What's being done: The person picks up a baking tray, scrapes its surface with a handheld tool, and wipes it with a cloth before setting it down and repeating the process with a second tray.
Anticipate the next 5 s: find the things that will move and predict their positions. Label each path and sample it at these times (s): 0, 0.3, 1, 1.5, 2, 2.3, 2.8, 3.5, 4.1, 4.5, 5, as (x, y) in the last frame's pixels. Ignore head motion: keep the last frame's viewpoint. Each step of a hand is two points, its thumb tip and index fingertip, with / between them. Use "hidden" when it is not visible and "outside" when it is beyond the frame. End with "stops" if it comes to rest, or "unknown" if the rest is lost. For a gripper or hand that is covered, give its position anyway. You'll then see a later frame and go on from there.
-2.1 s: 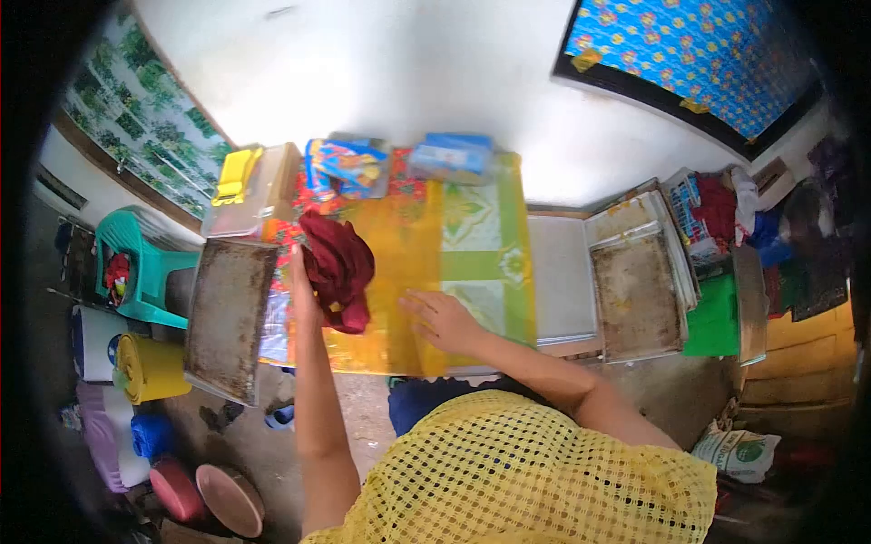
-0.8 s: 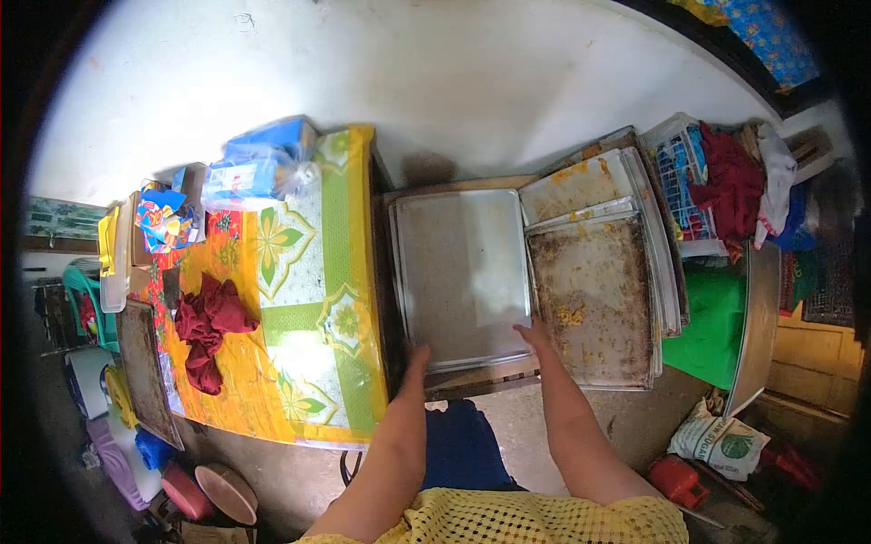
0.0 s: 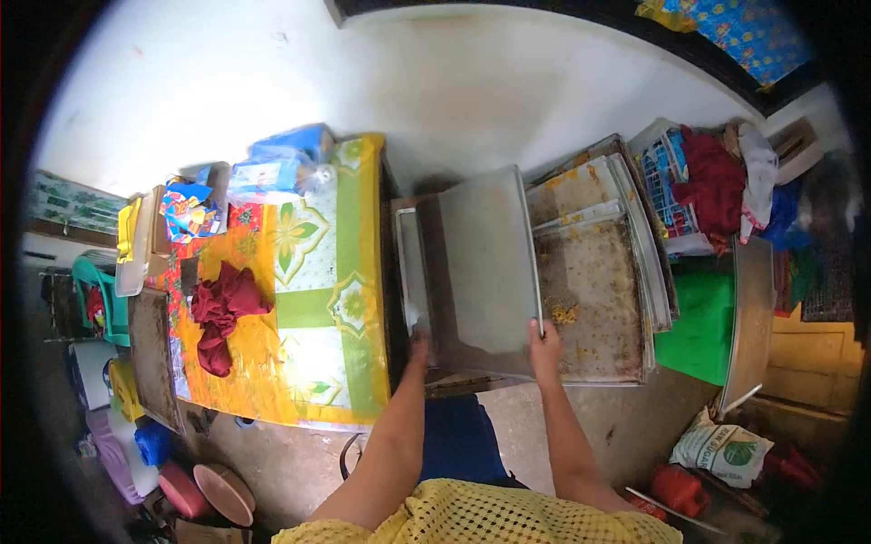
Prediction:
clean silver baking tray: (479, 275) (521, 284) (287, 343) (255, 374) (251, 371) (243, 373) (247, 360) (261, 351) stops
dark flat scraper: (189, 275) (189, 275) (189, 275) (189, 275) (189, 275) (195, 269) (269, 284) (250, 282) (253, 276) (236, 307) (240, 328)
left hand: (427, 324)/(418, 326) (430, 320)/(434, 322) (155, 402)/(158, 374) (205, 410)/(217, 411) (218, 412)/(233, 408) (213, 413)/(229, 408) (229, 414)/(236, 408) (233, 413)/(208, 402) (256, 434)/(230, 416) (272, 447)/(276, 437) (273, 446)/(285, 447)
right hand: (531, 321)/(532, 333) (597, 341)/(593, 351) (413, 309)/(436, 300) (209, 311)/(215, 287) (186, 290)/(187, 257) (181, 282)/(190, 259) (244, 269)/(260, 256) (243, 292)/(249, 265) (230, 296)/(241, 276) (219, 322)/(223, 299) (220, 347)/(231, 318)

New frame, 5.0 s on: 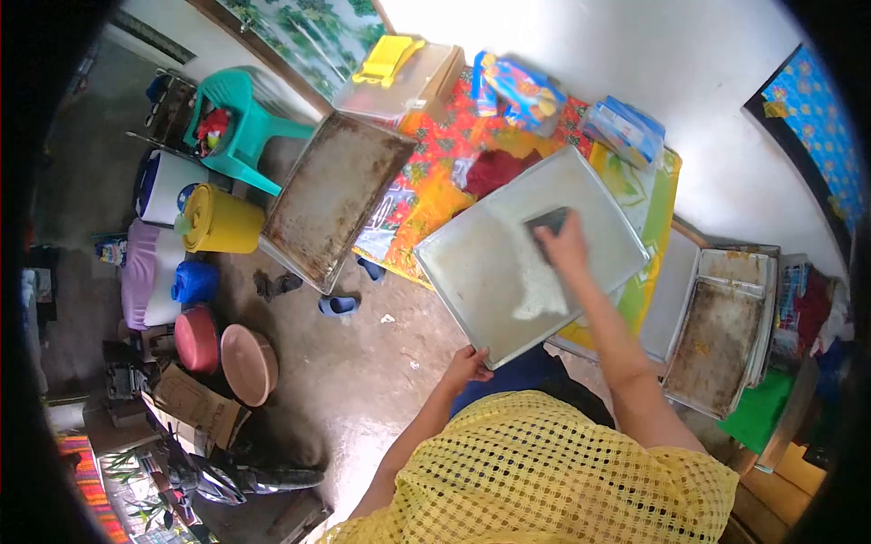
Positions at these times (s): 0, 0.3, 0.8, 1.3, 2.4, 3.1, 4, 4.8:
dark flat scraper: (548, 224) (584, 239) (516, 253) (436, 318) (405, 303) (591, 169) (488, 216) (452, 253)
left hand: (486, 348)/(487, 354) (489, 347)/(492, 359) (498, 360)/(496, 355) (498, 358)/(496, 353) (497, 358)/(496, 354) (498, 362)/(464, 336) (499, 360)/(465, 335) (500, 359)/(490, 345)
right hand: (541, 229)/(568, 213) (574, 242)/(601, 234) (508, 265)/(534, 247) (437, 331)/(444, 303) (419, 305)/(410, 291) (579, 171)/(606, 163) (478, 226)/(507, 210) (444, 268)/(463, 246)

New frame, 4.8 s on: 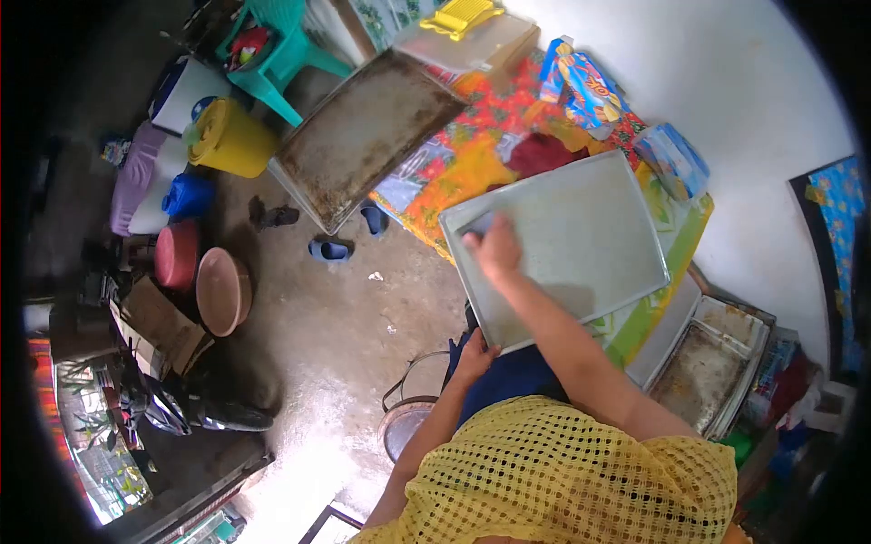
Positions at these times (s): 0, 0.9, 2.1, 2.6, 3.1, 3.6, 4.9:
dark flat scraper: (478, 226) (625, 271) (494, 297) (471, 301) (598, 240) (628, 218) (517, 247)
left hand: (498, 347)/(490, 330) (500, 356)/(498, 346) (498, 373)/(503, 348) (503, 376)/(509, 349) (496, 345)/(476, 319) (496, 335)/(467, 303) (501, 360)/(492, 331)
right hand: (468, 239)/(493, 221) (613, 279)/(645, 270) (486, 309)/(515, 276) (465, 315)/(489, 279) (582, 247)/(621, 231) (618, 226)/(649, 217) (505, 264)/(540, 237)

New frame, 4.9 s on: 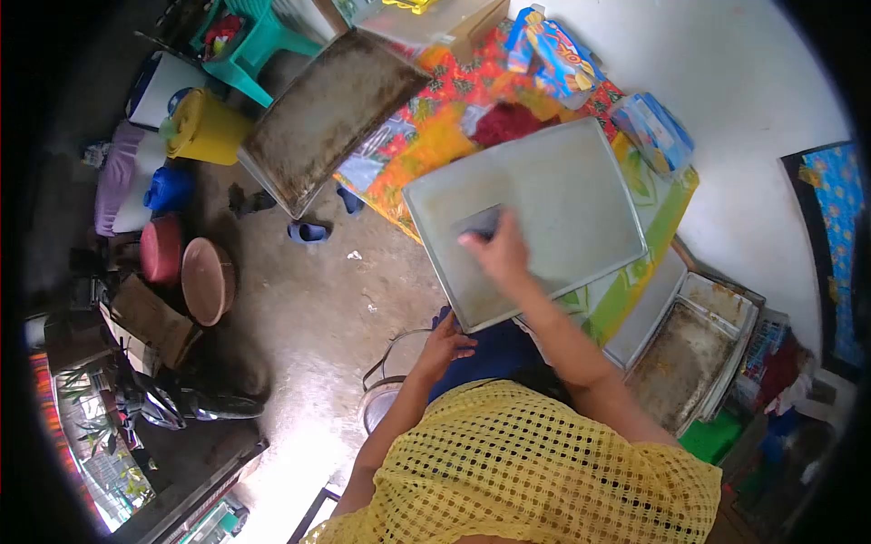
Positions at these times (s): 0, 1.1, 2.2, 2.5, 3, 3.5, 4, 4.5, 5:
dark flat scraper: (479, 223) (532, 264) (505, 275) (487, 286) (490, 289) (469, 287) (650, 226) (603, 242) (639, 186)
left hand: (467, 341)/(460, 310) (468, 355)/(473, 327) (465, 360)/(475, 328) (469, 360)/(479, 327) (470, 357)/(482, 323) (467, 355)/(477, 324) (465, 315)/(462, 301) stops
right hand: (466, 241)/(505, 212) (521, 280)/(558, 260) (493, 290)/(528, 259) (474, 300)/(509, 271) (477, 302)/(513, 274) (467, 302)/(494, 270) (635, 229)/(669, 225) (589, 247)/(626, 240) (623, 186)/(662, 192)

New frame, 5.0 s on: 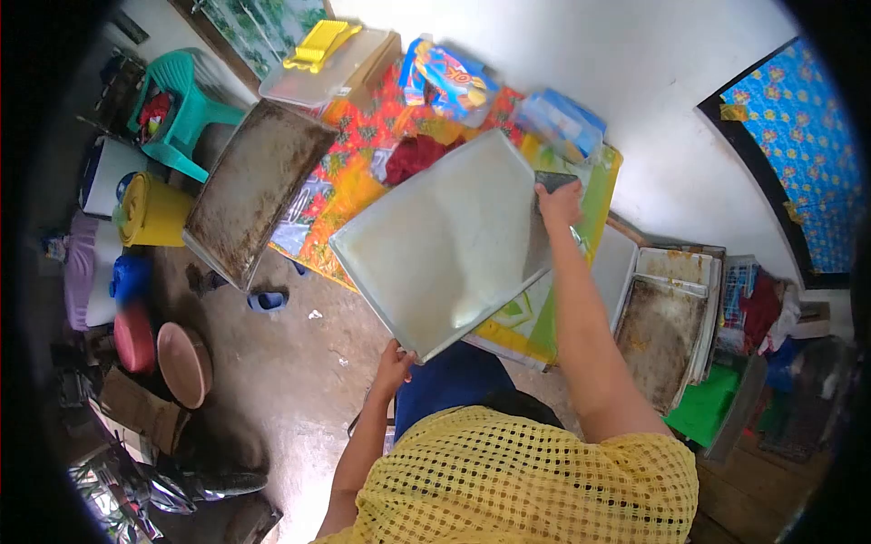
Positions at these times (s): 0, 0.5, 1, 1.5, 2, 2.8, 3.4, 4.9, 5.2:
dark red cloth: (415, 156) (415, 156) (415, 156) (415, 156) (415, 156) (421, 156) (488, 170) (512, 231) (419, 264)
clean silver baking tray: (453, 245) (449, 241) (447, 244) (447, 242) (447, 244) (441, 260) (446, 269) (462, 273) (463, 269)
dark flat scraper: (555, 182) (521, 149) (492, 154) (405, 208) (336, 251) (351, 173) stops
left hand: (414, 352)/(409, 341) (414, 354)/(408, 341) (414, 355)/(408, 340) (416, 354)/(409, 336) (416, 355)/(409, 340) (400, 359)/(377, 328) (392, 344)/(363, 316) (396, 342)/(369, 314) (397, 340)/(373, 314)
right hand: (538, 187)/(579, 181) (507, 155)/(546, 145) (478, 164)/(517, 144) (408, 218)/(439, 185) (332, 263)/(353, 219) (438, 127)/(454, 101) (481, 178)/(513, 152) (503, 208)/(533, 182) (387, 251)/(393, 222)

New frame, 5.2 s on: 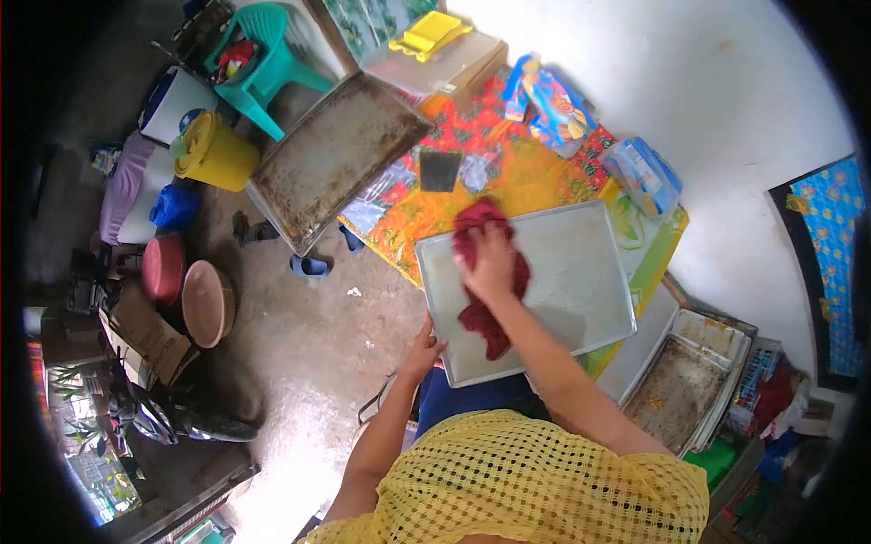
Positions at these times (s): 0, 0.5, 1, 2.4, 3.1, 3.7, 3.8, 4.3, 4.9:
dark red cloth: (487, 276) (460, 298) (545, 273) (539, 273) (611, 267) (617, 326) (663, 312) (682, 327) (594, 188)
clean silver baking tray: (525, 291) (524, 292) (514, 293) (531, 282) (529, 280) (547, 282) (548, 283) (610, 269) (581, 230)
left hand: (446, 343)/(428, 312) (437, 349)/(441, 345) (440, 338)/(449, 337) (419, 320)/(429, 317) (445, 340)/(434, 321) (477, 359)/(505, 337) (475, 360)/(509, 341) (494, 297)/(512, 265) (527, 200)/(494, 200)
right hand: (462, 256)/(475, 230) (473, 266)/(468, 239) (589, 237)/(597, 215) (514, 261)/(540, 231) (615, 253)/(626, 243) (622, 312)/(652, 286) (660, 314)/(694, 293) (661, 330)/(706, 315) (659, 147)/(678, 154)

